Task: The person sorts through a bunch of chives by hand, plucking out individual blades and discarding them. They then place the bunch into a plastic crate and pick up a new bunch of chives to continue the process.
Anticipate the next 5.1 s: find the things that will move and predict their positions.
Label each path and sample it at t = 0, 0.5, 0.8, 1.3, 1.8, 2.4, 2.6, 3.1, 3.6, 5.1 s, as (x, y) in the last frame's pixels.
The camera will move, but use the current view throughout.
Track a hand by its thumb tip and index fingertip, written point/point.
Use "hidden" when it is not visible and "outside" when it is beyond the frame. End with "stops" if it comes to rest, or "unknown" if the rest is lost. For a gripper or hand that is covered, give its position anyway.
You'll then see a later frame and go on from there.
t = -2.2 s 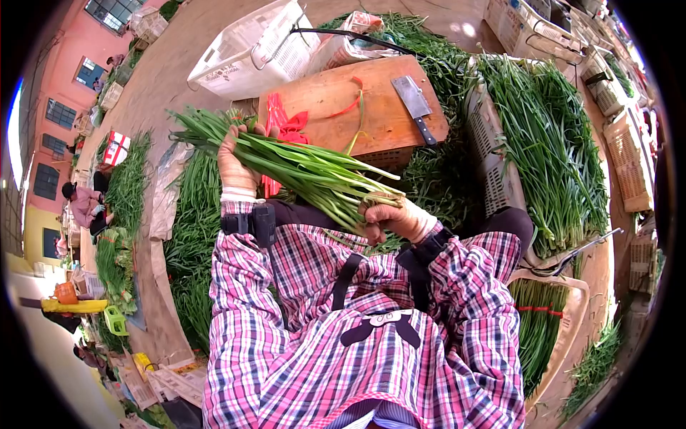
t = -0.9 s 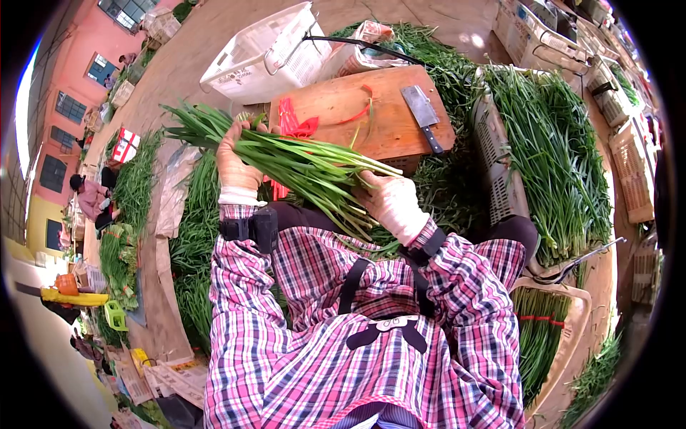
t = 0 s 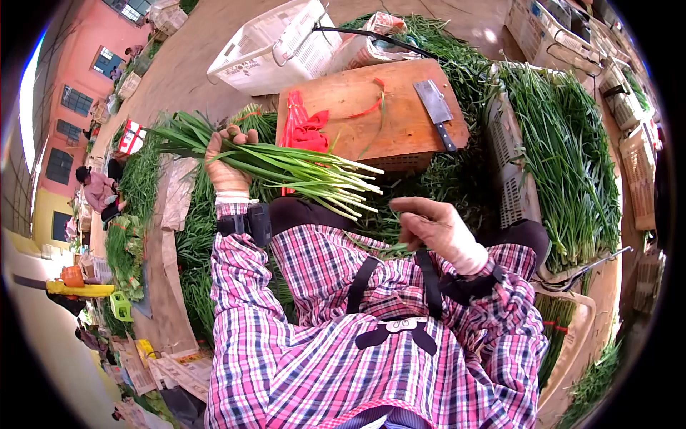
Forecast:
small bunch of trimmed chives: (270, 163) (265, 164) (268, 168) (268, 173) (262, 178) (271, 175) (274, 172) (272, 177) (264, 180) (299, 161)
left hand: (213, 133)/(226, 134) (218, 130)/(224, 141) (220, 133)/(226, 144) (220, 139)/(227, 150) (209, 149)/(218, 159) (228, 142)/(234, 155) (234, 140)/(241, 152) (238, 146)/(244, 158) (213, 146)/(218, 158) (243, 137)/(253, 137)
right hand: (405, 217)/(394, 208) (392, 189)/(390, 182) (370, 193)/(372, 193) (371, 220)/(360, 184) (445, 227)/(440, 209) (358, 213)/(361, 197) (354, 212)/(346, 189) (371, 225)/(368, 216) (463, 233)/(456, 227) (420, 209)/(414, 213)

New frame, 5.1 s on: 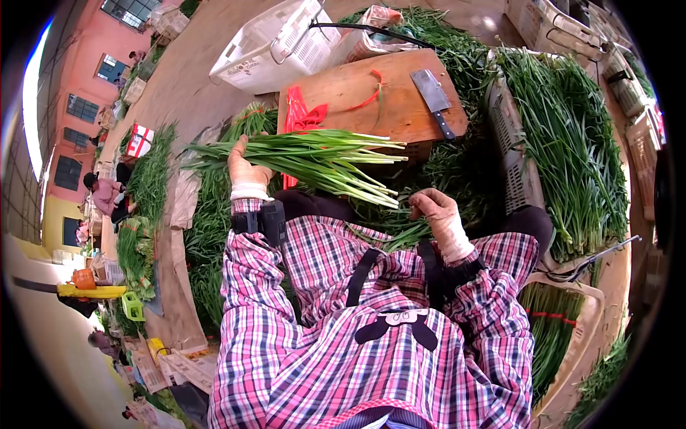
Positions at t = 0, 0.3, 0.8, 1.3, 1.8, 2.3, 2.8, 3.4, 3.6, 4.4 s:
small bunch of trimmed chives: (298, 156) (295, 156) (297, 150) (314, 161) (318, 164) (283, 158) (282, 162) (272, 142) (309, 109) (495, 116)
left hand: (242, 135)/(252, 134) (243, 133)/(252, 133) (235, 136)/(249, 133) (246, 150)/(260, 144) (248, 142)/(257, 141) (218, 150)/(229, 144) (217, 141)/(228, 139) (240, 104)/(250, 108) (300, 84)/(306, 86) (359, 81)/(356, 80)
right hand: (417, 197)/(412, 202) (416, 204)/(413, 218) (378, 205)/(369, 197) (367, 183)/(361, 185) (395, 197)/(379, 200) (448, 222)/(445, 227) (388, 179)/(391, 146) (407, 202)/(420, 137) (365, 199)/(383, 122) (485, 123)/(470, 108)

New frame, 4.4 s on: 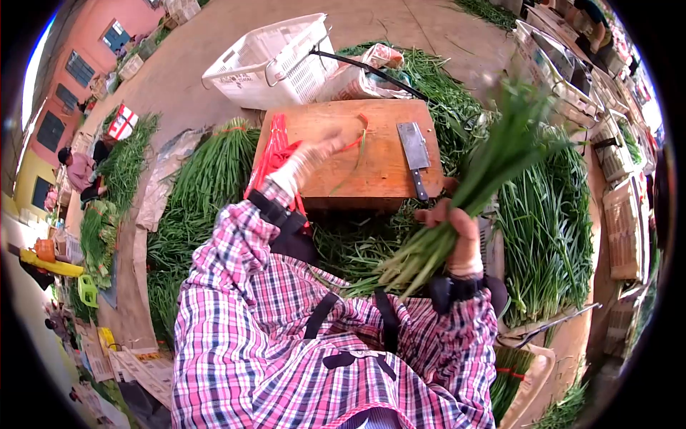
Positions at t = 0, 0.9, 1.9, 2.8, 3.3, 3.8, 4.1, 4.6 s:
small bunch of trimmed chives: (472, 193) (488, 199) (363, 134) (351, 132) stops
red tie strip: (357, 140) (350, 149) (342, 163) (369, 164) (371, 160) (370, 161) (361, 164) (363, 165)
left hand: (344, 138)/(342, 131) (312, 141)/(306, 150) (321, 156)/(322, 158) (315, 155)/(322, 162) (316, 170)/(318, 171) (308, 156)/(311, 162) stops
right hand: (459, 210)/(448, 189) (466, 201)/(457, 176) (339, 130)/(343, 133) (342, 182)/(351, 158) (465, 154)/(462, 136) (434, 194)/(435, 179) (377, 149)/(392, 139) (379, 149)/(374, 149)

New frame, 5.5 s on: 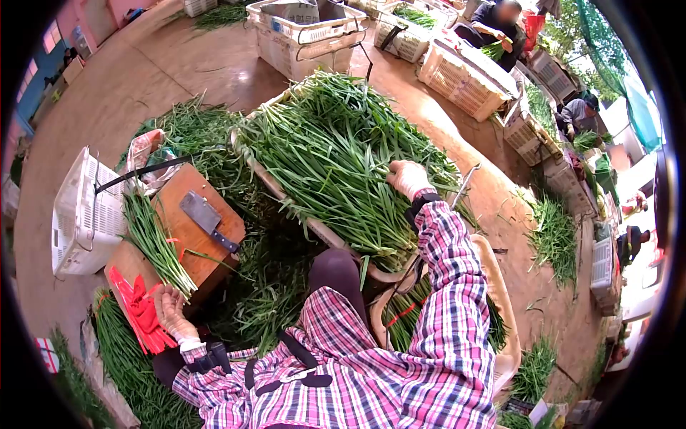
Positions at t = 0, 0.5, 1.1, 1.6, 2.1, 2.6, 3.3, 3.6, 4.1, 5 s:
large bunch of untrimmed chives: hidden hidden hidden hidden (333, 97) (336, 91) (301, 119) (293, 133) (322, 141) (297, 123)
single chive stalk: hidden (411, 114) (232, 246) hidden hidden hidden hidden hidden hidden hidden
left hand: (162, 296)/(160, 287) (187, 273)/(187, 260) (268, 307)/(272, 282) (177, 186)/(177, 176) (249, 124)/(251, 118) (300, 100)/(296, 106) (254, 142)/(265, 134) (254, 150)/(263, 140) (253, 147)/(267, 135) (282, 121)/(275, 108)
right hand: (389, 176)/(391, 171) (428, 106)/(418, 101) (224, 239)/(227, 243) (262, 91)/(274, 63) (330, 101)/(344, 73) (338, 96)/(349, 71) (298, 163)/(280, 126) (296, 106)/(291, 68) (297, 165)/(278, 116) (311, 143)/(301, 86)

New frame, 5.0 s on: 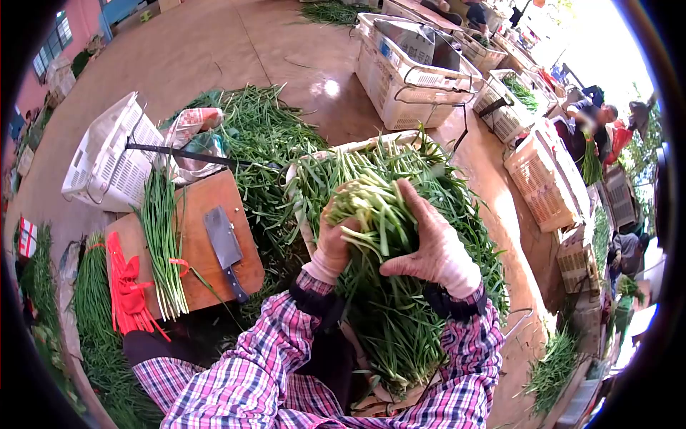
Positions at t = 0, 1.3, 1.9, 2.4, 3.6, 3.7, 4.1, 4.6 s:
large bunch of untrimmed chives: (377, 231) (379, 255) (359, 258) (237, 194) (119, 318) (115, 320) (116, 311) (112, 349)
handful of untrimmed chives: hidden hidden (475, 247) (553, 284) outside stops
left hand: (358, 217)/(356, 185) (367, 232)/(368, 206) (306, 219)/(316, 208) (117, 199)/(127, 182) (54, 331)/(50, 320) (56, 337)/(51, 322) (61, 345)/(56, 326) (61, 365)/(54, 349)
right hand: (383, 270)/(404, 181) (384, 231)/(398, 202) (520, 207)/(526, 199) (596, 238)/(595, 231) outside outside (400, 403)/(406, 392) (193, 425)/(198, 424)

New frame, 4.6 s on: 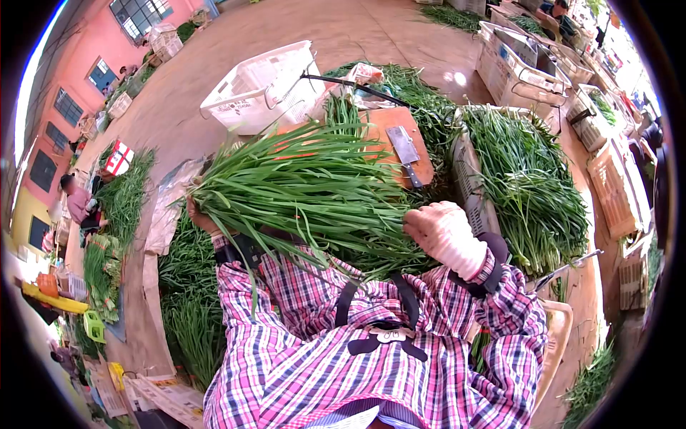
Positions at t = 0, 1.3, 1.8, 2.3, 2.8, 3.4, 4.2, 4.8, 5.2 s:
large bunch of untrimmed chives: (295, 188) (252, 231) (263, 163) (363, 194) (398, 214) (426, 168) (397, 101) (397, 99) (361, 170)
left hand: (189, 198)/(195, 177) (164, 272)/(165, 259) (191, 164)/(193, 149) (309, 237)/(298, 207) (315, 210)/(345, 203) (402, 207)/(400, 171) (388, 130)/(382, 105) (398, 133)/(396, 112) (371, 186)/(378, 171)
right hand: (409, 227)/(416, 224) (444, 17)/outside (302, 266)/(289, 233) (418, 188)/(376, 163) (426, 206)/(408, 194) (409, 184)/(412, 174) (383, 126)/(388, 106) (388, 126)/(385, 105) (361, 194)/(354, 171)

